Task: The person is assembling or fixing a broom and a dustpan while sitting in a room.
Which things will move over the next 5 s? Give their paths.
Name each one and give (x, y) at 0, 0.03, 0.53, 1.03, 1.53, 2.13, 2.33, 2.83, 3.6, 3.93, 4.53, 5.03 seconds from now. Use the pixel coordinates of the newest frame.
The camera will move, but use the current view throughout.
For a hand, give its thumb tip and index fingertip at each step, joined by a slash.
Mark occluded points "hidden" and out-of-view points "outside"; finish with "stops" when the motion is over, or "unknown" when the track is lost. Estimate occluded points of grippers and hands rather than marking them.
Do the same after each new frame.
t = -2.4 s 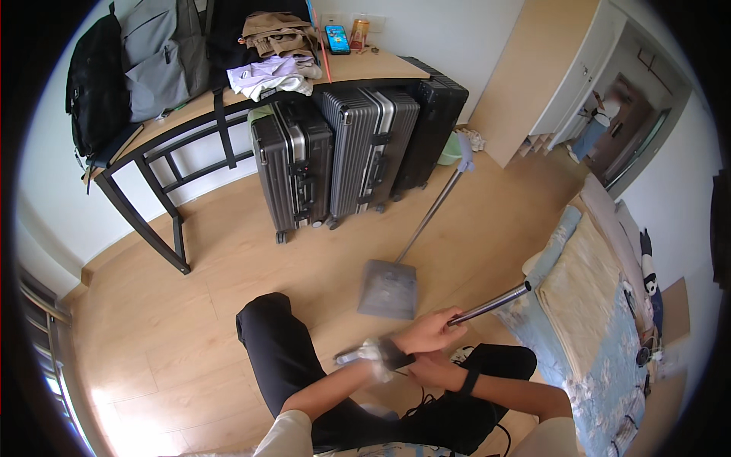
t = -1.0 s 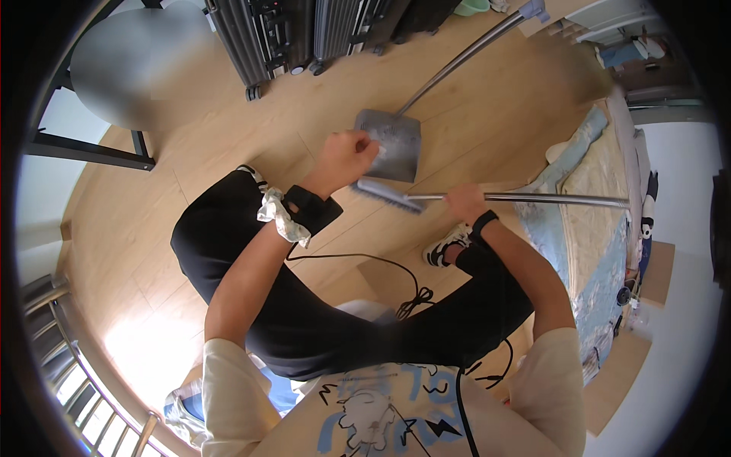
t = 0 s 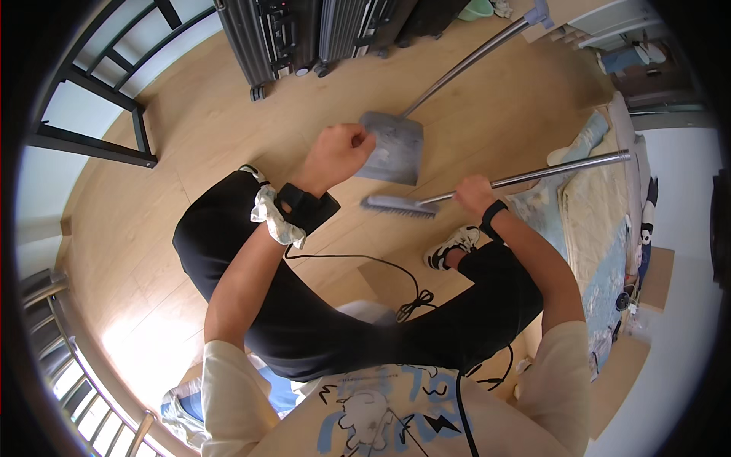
grey broom with metal handle: (493, 184) (498, 182) (498, 191) (497, 191) (493, 194) (486, 202) (494, 194) (492, 201) (487, 210) (460, 217) (481, 210) (482, 205)
right hand: (462, 195)/(469, 193) (463, 194)/(470, 192) (457, 199)/(468, 196) (455, 199)/(464, 196) (449, 203)/(460, 201) (443, 212)/(456, 209) (449, 193)/(460, 194) (447, 204)/(457, 203) (439, 215)/(449, 212) (414, 226)/(425, 223) (439, 215)/(451, 213) (441, 213)/(452, 210)

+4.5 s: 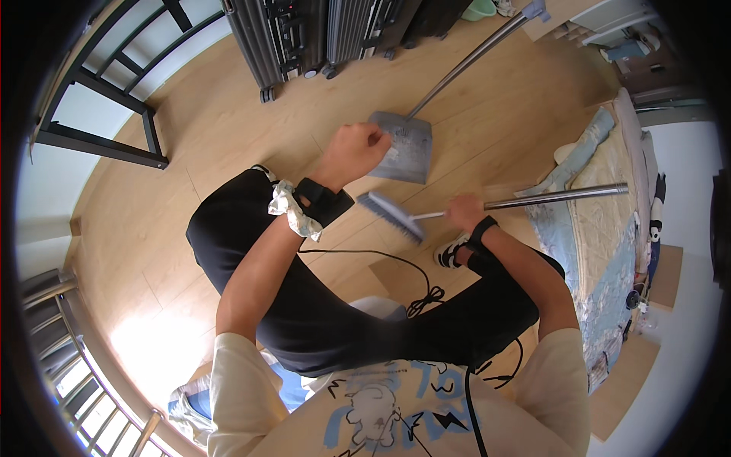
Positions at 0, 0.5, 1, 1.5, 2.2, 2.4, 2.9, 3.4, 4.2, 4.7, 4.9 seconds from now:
grey broom with metal handle: (488, 206) (488, 202) (495, 195) (507, 191) (479, 168) (479, 167) (482, 164) (478, 173) (490, 172) (492, 179) (489, 193)
right hand: (446, 212)/(458, 210) (448, 210)/(459, 207) (461, 208)/(467, 205) (469, 201)/(475, 199) (448, 191)/(451, 189) (445, 180)/(448, 179) (448, 179)/(449, 179) (447, 189)/(449, 188) (456, 176)/(456, 176) (457, 181)/(459, 181) (452, 199)/(456, 197)

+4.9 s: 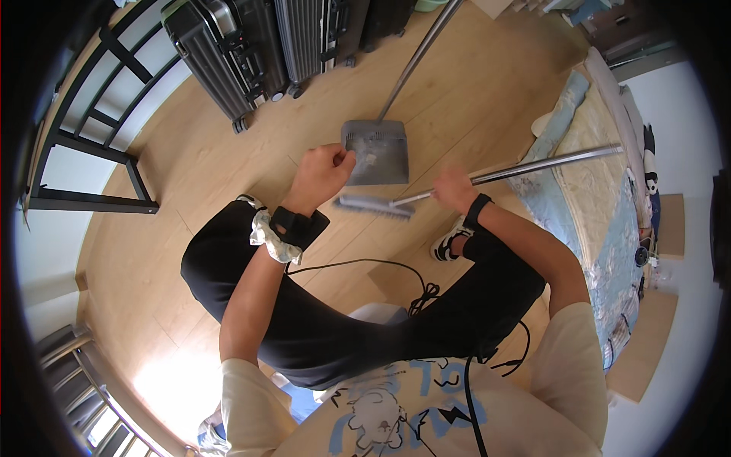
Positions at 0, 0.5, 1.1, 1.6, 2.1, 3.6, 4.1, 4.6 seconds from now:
grey broom with metal handle: (475, 181) (477, 178) (477, 186) (477, 180) (476, 182) (464, 188) (472, 199) (481, 196)
right hand: (439, 193)/(443, 191) (440, 185)/(444, 183) (440, 190)/(443, 187) (440, 184)/(443, 182) (440, 185)/(444, 183) (431, 200)/(434, 199) (439, 208)/(441, 207) (442, 199)/(446, 199)

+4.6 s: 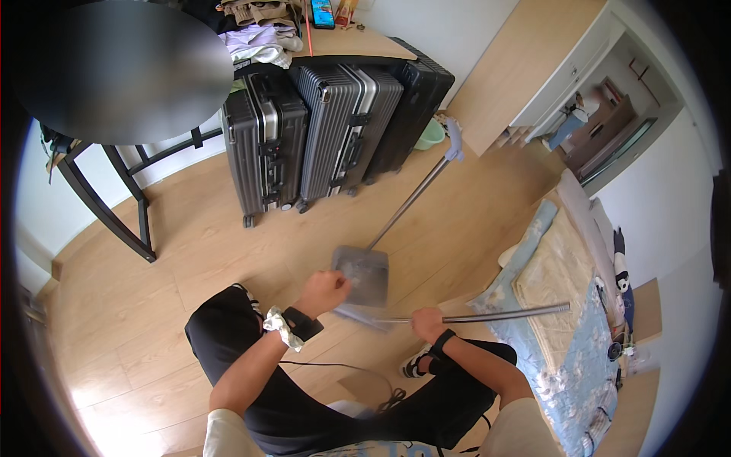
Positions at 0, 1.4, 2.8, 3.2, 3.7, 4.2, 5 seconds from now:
grey broom with metal handle: (448, 320) (441, 311) (441, 314) (449, 308) (451, 308) (434, 320) (431, 330)
left hand: (347, 282)/(341, 285) (352, 285)/(346, 288) (347, 288)/(341, 290) (347, 279)/(340, 283) (345, 281)/(339, 286) (376, 318)/(367, 320) (402, 351)/(407, 333)
right hand: (413, 322)/(417, 322) (411, 316)/(414, 316) (408, 327)/(413, 324) (417, 310)/(419, 309) (422, 306)/(423, 304) (406, 326)/(408, 324) (420, 336)/(420, 333)

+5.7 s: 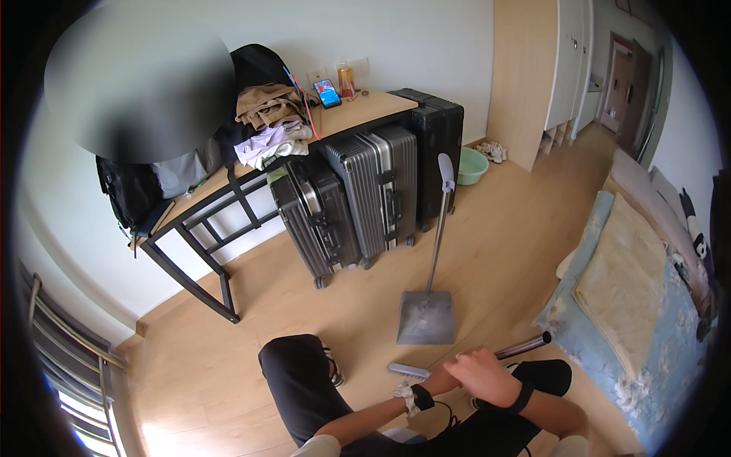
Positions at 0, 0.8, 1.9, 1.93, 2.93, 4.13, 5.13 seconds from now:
grey broom with metal handle: (471, 362) (456, 362) (458, 360) (459, 360) (485, 334) (486, 337) (368, 352)
left hand: (466, 372)/(465, 373) (456, 366)/(453, 366) (458, 366)/(453, 365) (460, 367)/(455, 366) (484, 355)/(471, 339) (488, 354)/(477, 336) (379, 336)/(372, 332)
right hand: (461, 374)/(460, 371) (542, 352)/(547, 343) (502, 332)/(502, 340) (506, 333)/(504, 339) (538, 286)/(548, 308) (552, 296)/(557, 320) (359, 399)/(374, 394)

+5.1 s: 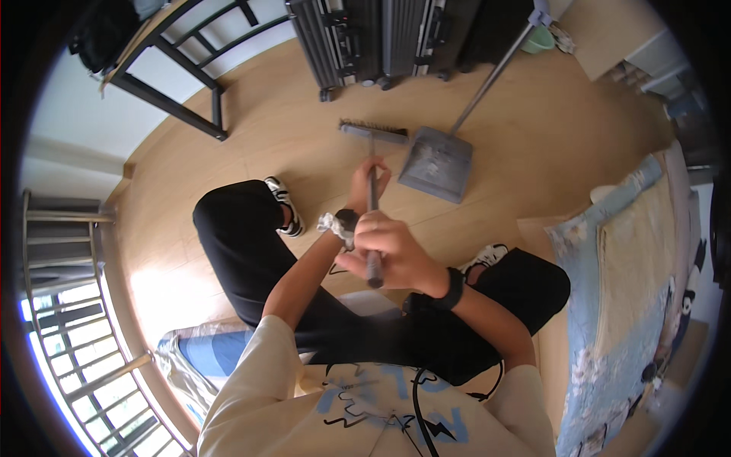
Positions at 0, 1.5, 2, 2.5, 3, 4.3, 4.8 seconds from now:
grey broom with metal handle: (372, 189) (461, 252) (486, 248) (484, 246) (489, 232) (504, 233) (501, 220)
left hand: (390, 171)/(383, 163) (466, 245)/(455, 246) (490, 243)/(480, 246) (477, 261)/(474, 240) (473, 248)/(476, 225) (488, 247)/(486, 214) (485, 223)/(481, 215)
right hand: (345, 258)/(368, 255) (539, 342)/(563, 322) (563, 300)/(580, 291) (581, 286)/(581, 284) (567, 211)/(567, 248) (550, 230)/(544, 256) (549, 198)/(555, 229)

